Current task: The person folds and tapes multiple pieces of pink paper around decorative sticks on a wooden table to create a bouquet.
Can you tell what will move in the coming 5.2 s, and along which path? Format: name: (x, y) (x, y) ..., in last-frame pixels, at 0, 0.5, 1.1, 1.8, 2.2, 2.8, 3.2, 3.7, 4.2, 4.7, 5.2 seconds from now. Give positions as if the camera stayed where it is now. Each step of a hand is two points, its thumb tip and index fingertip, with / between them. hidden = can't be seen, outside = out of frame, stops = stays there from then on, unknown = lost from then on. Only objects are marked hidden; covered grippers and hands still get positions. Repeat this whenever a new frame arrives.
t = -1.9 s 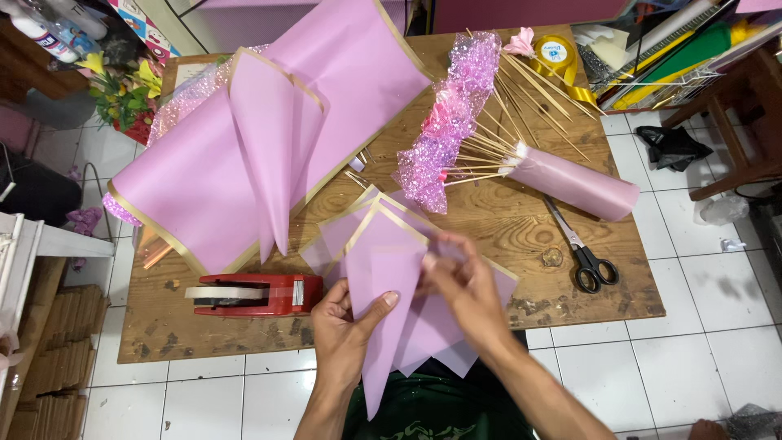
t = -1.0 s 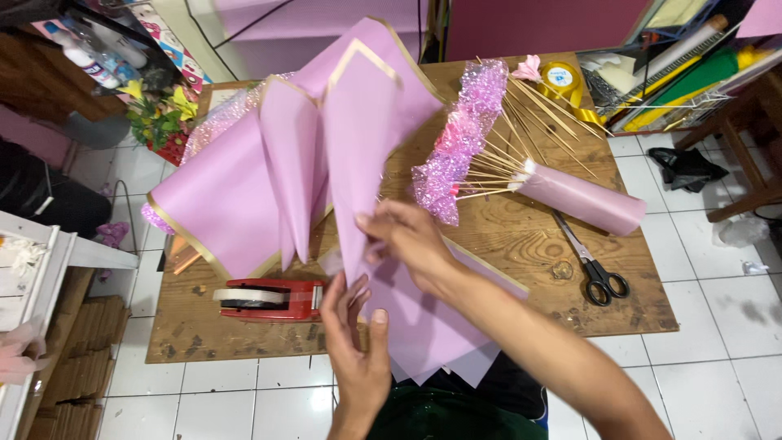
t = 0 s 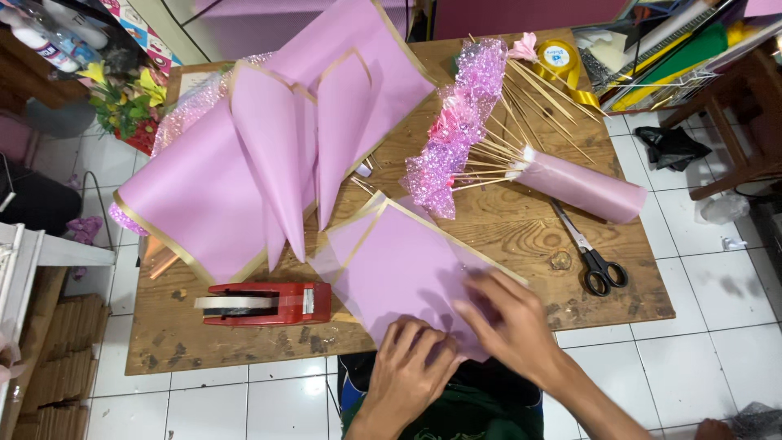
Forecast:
pink gold-edged paper piece: (409, 271) (438, 280) (447, 291) (443, 301) (439, 280) (432, 270) (429, 265) (422, 263) stops
left hand: (463, 349)/(449, 344) (433, 341)/(435, 320) (414, 344)/(414, 341) (395, 352)/(406, 335) (400, 328)/(395, 318) (377, 294)/(372, 302) (373, 289)/(367, 297) (441, 317)/(428, 300) (483, 309)/(474, 279) (464, 314)/(446, 291) (465, 317)/(433, 289)
right hand: (455, 305)/(459, 281) (499, 342)/(490, 332) (472, 330)/(465, 329) (505, 250)/(502, 241) (460, 323)/(459, 312) (486, 289)/(499, 292) stops

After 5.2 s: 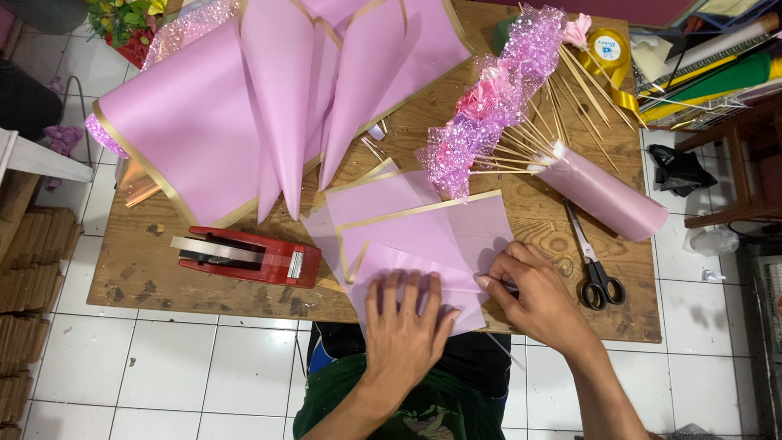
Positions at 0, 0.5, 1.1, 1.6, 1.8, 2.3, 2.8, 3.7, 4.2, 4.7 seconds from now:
pink gold-edged paper piece: (422, 247) (425, 253) (425, 255) (426, 257) (424, 256) (425, 254) (423, 255) (402, 269) stops
left hand: (460, 309)/(432, 274) (439, 311)/(423, 279) (430, 314)/(419, 279) (379, 285)/(357, 267) (365, 277)/(354, 279) (366, 282)/(368, 260) (384, 307)/(394, 272) (428, 316)/(403, 281) (429, 316)/(404, 271) (425, 295)/(389, 258)
right hand: (482, 281)/(499, 288) (486, 288)/(500, 297) (480, 287)/(493, 289) (478, 293)/(494, 295) (476, 294)/(495, 297) (479, 295)/(502, 304) (466, 242)/(507, 202) (451, 297)/(452, 295) (445, 279)/(440, 279) (435, 275)/(433, 274)

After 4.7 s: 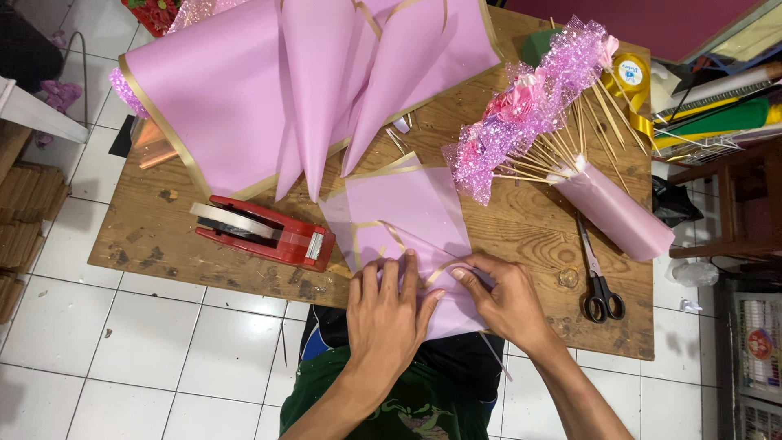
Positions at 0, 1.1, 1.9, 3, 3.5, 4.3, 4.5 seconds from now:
pink gold-edged paper piece: (415, 259) (423, 261) (417, 260) (424, 261) (433, 267) (420, 271) (427, 273)
left hand: (442, 290)/(409, 250) (440, 297)/(420, 264) (440, 296)/(430, 283) (434, 281)/(415, 285) (424, 293)/(442, 266) (431, 291)/(444, 270) (428, 289)/(441, 272)
right hand: (453, 271)/(449, 270) (466, 279)/(465, 274) (460, 281)/(473, 273) (461, 279)/(478, 267) (521, 306)/(533, 283) (292, 234)/(311, 245) (298, 247)/(309, 248)

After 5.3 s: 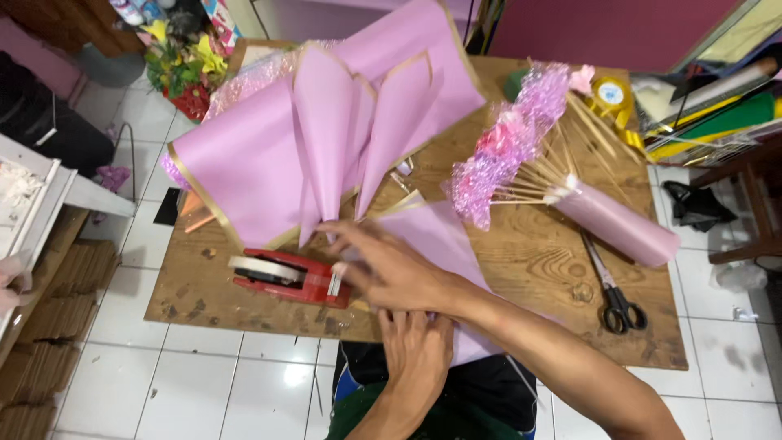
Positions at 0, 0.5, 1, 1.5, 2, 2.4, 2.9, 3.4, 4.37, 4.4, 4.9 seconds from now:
pink gold-edged paper piece: (447, 296) (450, 296) (454, 292) (459, 287) (458, 286) (458, 287) (455, 285) (454, 284) (464, 288) (464, 288) (462, 247)
left hand: (440, 316)/(445, 306) (449, 312)/(454, 297) (441, 318)/(438, 298) (446, 319)/(462, 292) (450, 313)/(462, 290) (446, 312)/(461, 289) (447, 314)/(464, 287) (459, 318)/(461, 290) (459, 319)/(460, 300) (459, 316)/(459, 301) (460, 312)/(435, 301)
right hand: (337, 269)/(315, 229) (351, 280)/(317, 214) (370, 289)/(325, 219) (466, 282)/(429, 250) (469, 284)/(469, 246) (482, 304)/(480, 306) (475, 313)/(472, 246) (479, 315)/(478, 283) (482, 321)/(489, 319) (482, 319)/(490, 319) (508, 298)/(509, 293)

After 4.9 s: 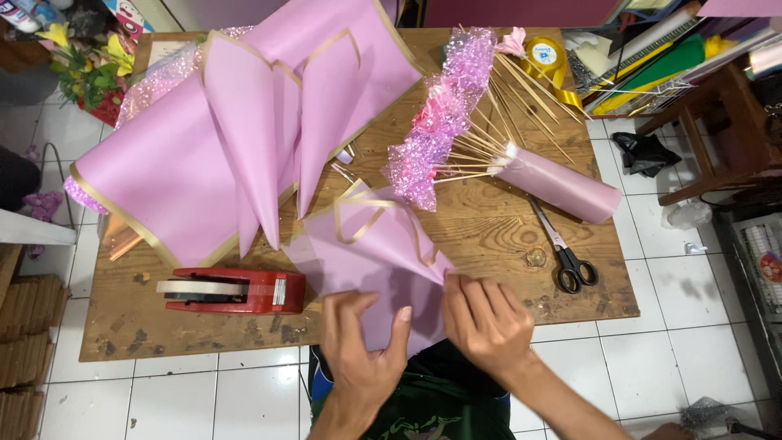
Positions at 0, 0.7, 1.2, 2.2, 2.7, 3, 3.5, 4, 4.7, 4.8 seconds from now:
pink gold-edged paper cone: (326, 110) (326, 110) (326, 110) (326, 110) (326, 110) (326, 110) (326, 110) (332, 87) (309, 71) (306, 70)
pink gold-edged paper piece: (397, 238) (375, 276) (378, 284) (364, 246) (277, 84) (291, 100) (308, 100) (264, 88) (265, 87) (261, 81)
pink gold-edged paper cone: (242, 125) (242, 125) (242, 125) (242, 125) (242, 125) (242, 125) (242, 125) (201, 108) stops
large pink wrapping paper: (195, 163) (195, 163) (195, 163) (195, 163) (195, 163) (195, 163) (195, 163) (156, 163) (165, 159) (161, 158)
left hand: (403, 306)/(377, 298) (394, 299)/(384, 286) (366, 288)/(363, 287) (373, 307)/(360, 297) (251, 153)/(216, 116) (283, 194)/(287, 160) (304, 182)/(297, 154) (314, 206)/(313, 164) (302, 173)/(291, 146) (295, 164)/(286, 146)
right hand: (448, 285)/(450, 278) (395, 279)/(397, 284) (398, 266)/(396, 261) (377, 275)/(392, 290) (284, 134)/(287, 139) (288, 145)/(299, 144) (324, 156)/(345, 137) (329, 159)/(350, 138) (323, 122)/(324, 126) (327, 130)/(317, 125)

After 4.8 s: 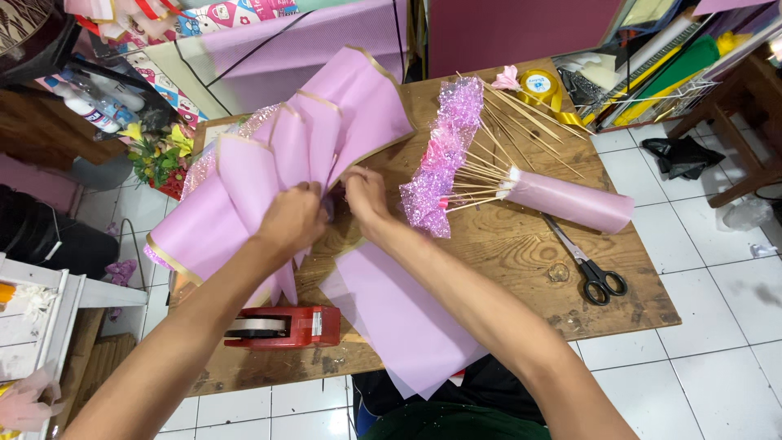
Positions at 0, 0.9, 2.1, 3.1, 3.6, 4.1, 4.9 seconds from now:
pink gold-edged paper cone: (321, 137) (313, 120) (348, 168) stops
pink gold-edged paper piece: (290, 149) (279, 135) (309, 191) stops
pink gold-edged paper cone: (248, 177) (227, 168) (237, 203) stops
large pink wrapping paper: (216, 220) (198, 220) (209, 237) stops
pink sheet with two gold edges: (407, 318) (407, 318) (449, 283) (446, 306) (372, 323) (346, 352) (438, 345)
translucent pink sheet with one gold edge: hidden hidden (442, 218) (481, 255) (472, 287) (479, 290) (479, 290)
left hand: (323, 212)/(314, 198) (299, 188)/(291, 190) (444, 361)/(410, 356) (407, 343)/(373, 303) (313, 354)/(315, 362) (285, 345)/(291, 322) (334, 333)/(325, 295)
right hand: (347, 180)/(339, 177) (322, 188)/(323, 188) (538, 329)/(536, 339) (502, 292)/(510, 276) (530, 278)/(541, 292) (393, 352)/(386, 304) (464, 311)/(474, 321)

